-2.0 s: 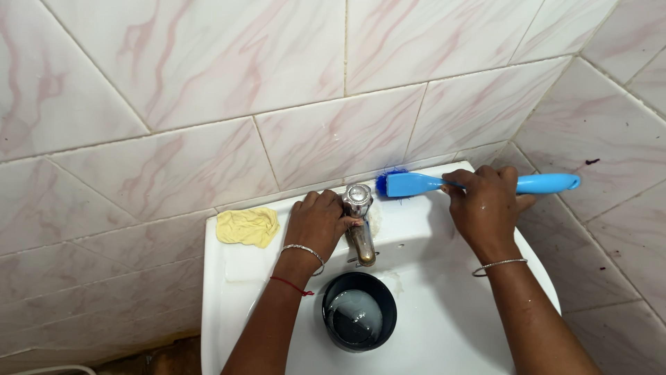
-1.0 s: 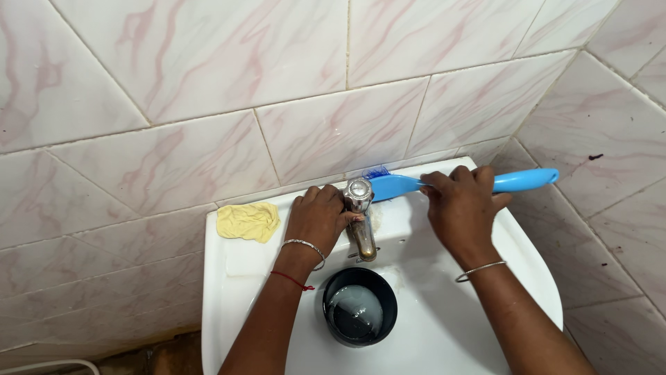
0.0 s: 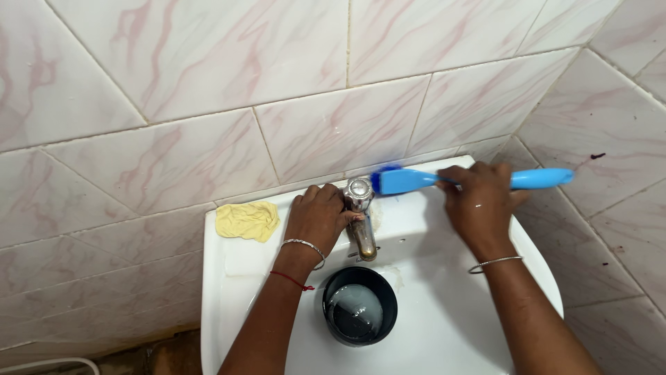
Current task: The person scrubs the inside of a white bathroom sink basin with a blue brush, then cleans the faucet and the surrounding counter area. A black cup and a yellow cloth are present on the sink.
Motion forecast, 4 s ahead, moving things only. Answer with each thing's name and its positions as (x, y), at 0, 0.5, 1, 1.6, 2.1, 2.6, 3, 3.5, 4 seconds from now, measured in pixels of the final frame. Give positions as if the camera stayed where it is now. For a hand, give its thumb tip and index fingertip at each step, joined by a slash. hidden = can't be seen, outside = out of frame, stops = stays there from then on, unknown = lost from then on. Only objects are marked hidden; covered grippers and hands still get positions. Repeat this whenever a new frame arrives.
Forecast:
blue scrub brush: (472, 180) (482, 178) (471, 179) (469, 179) (480, 179) (468, 179) (460, 181) (458, 180) (472, 179)

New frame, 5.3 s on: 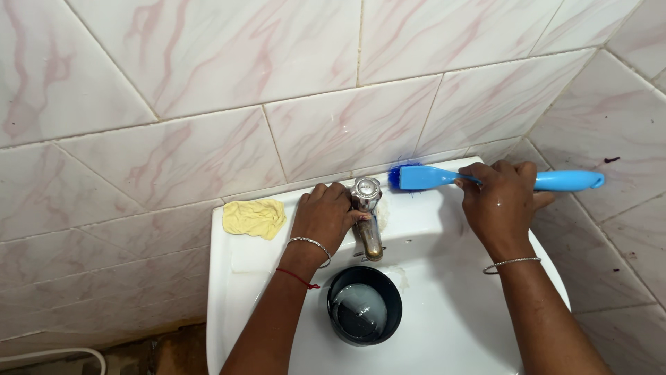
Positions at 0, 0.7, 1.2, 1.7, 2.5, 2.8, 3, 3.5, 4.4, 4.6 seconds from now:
blue scrub brush: (497, 179) (481, 179) (497, 179) (488, 181) (481, 180) (492, 179) (470, 182) (475, 179) (489, 175) (472, 179)
right hand: (456, 184)/(457, 180) (451, 184)/(448, 179) (458, 185)/(458, 180) (454, 185)/(451, 180) (449, 185)/(444, 181) (454, 183)/(452, 178) (442, 185)/(439, 180) (444, 183)/(444, 178) (452, 181)/(451, 175) (438, 186)/(437, 180)

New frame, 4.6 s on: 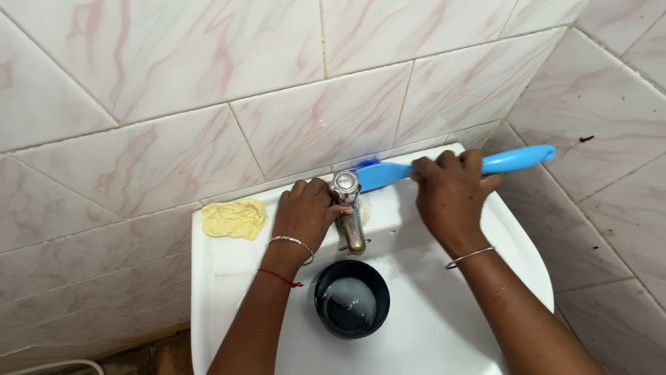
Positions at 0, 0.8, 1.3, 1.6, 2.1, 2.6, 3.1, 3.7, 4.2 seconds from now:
blue scrub brush: (454, 167) (460, 166) (449, 167) (471, 164) (450, 167) (451, 164) (468, 163) (459, 165) (449, 167)
right hand: (421, 175)/(420, 169) (427, 171)/(424, 167) (419, 176)/(418, 171) (435, 172)/(431, 165) (419, 175)/(416, 172) (421, 172)/(419, 167) (432, 170)/(430, 166) (426, 173)/(422, 168) (421, 174)/(419, 170)

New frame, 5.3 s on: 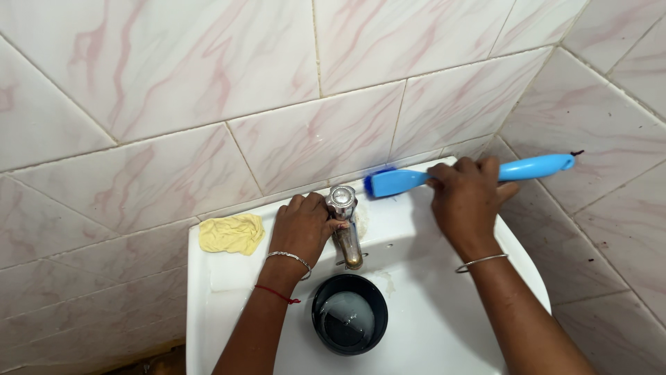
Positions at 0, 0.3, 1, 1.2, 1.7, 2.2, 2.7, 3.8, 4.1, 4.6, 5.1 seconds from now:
blue scrub brush: (469, 175) (463, 176) (444, 180) (470, 174) (476, 176) (473, 175) (466, 178) (398, 226) (373, 195) (369, 180) (363, 195)
left hand: (344, 225)/(327, 218) (345, 225)/(328, 216) (345, 227)/(327, 218) (346, 226)/(328, 216) (346, 226)/(329, 218) (345, 225)/(329, 216) (346, 226)/(329, 218) (395, 242)/(392, 231) (382, 199)/(380, 191) (380, 181)/(380, 177) (374, 189)/(377, 186)
right hand: (435, 183)/(431, 178) (428, 184)/(425, 178) (411, 188)/(408, 182) (434, 180)/(431, 176) (440, 181)/(436, 177) (434, 179)/(430, 175) (428, 183)/(421, 181) (429, 219)/(427, 205) (450, 231)/(484, 189) (448, 239)/(477, 195) (453, 260)/(503, 198)

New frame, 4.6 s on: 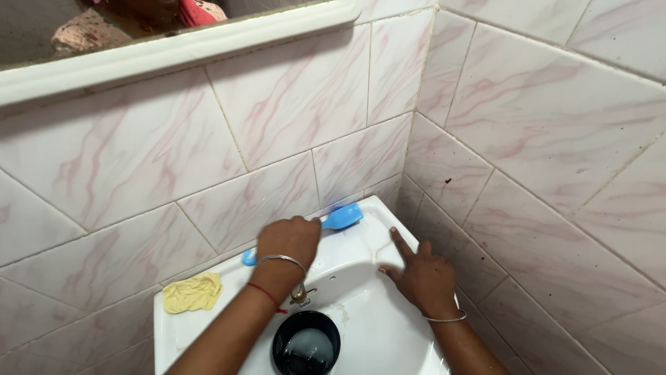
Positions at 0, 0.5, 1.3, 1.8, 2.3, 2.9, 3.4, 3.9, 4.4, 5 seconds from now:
blue scrub brush: (303, 234) (299, 248) (344, 252) (346, 233) (338, 247) (350, 262) (337, 255) (333, 245) (342, 254) (331, 244)
left hand: (311, 234)/(313, 230) (307, 242)/(311, 239) (351, 251)/(352, 245) (354, 228)/(355, 225) (345, 244)/(345, 240) (358, 261)/(363, 253) (345, 256)/(348, 249) (339, 245)/(339, 238) (348, 253)/(352, 246) (340, 246)/(342, 236)
right hand: (381, 273)/(397, 231) (389, 291)/(415, 230) (385, 289)/(414, 233) (385, 288)/(414, 233) (384, 287)/(421, 234) (386, 286)/(421, 244) stops

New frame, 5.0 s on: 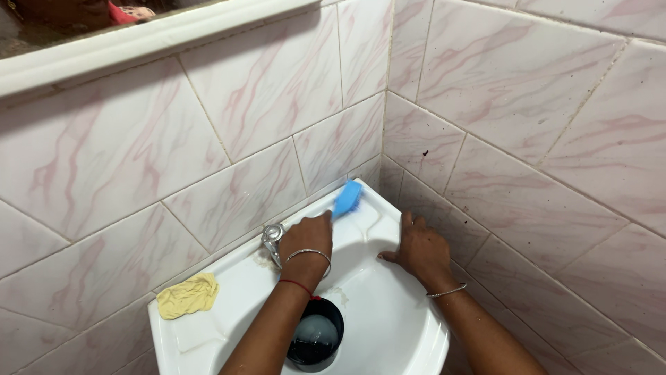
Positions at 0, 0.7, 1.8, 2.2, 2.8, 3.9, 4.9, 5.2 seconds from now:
blue scrub brush: (323, 226) (329, 230) (338, 236) (335, 235) (329, 230) (329, 235) (333, 243) (335, 248)
left hand: (331, 226)/(332, 218) (340, 227)/(341, 219) (345, 234)/(346, 230) (342, 232)/(343, 229) (333, 229)/(334, 226) (335, 231)/(335, 228) (335, 237)/(335, 230) (341, 246)/(339, 240)
right hand: (380, 260)/(407, 221) (380, 261)/(407, 224) (380, 261)/(407, 222) (379, 261)/(407, 222) (378, 261)/(406, 223) (377, 256)/(379, 210) (378, 256)/(384, 232) (377, 256)/(386, 230)

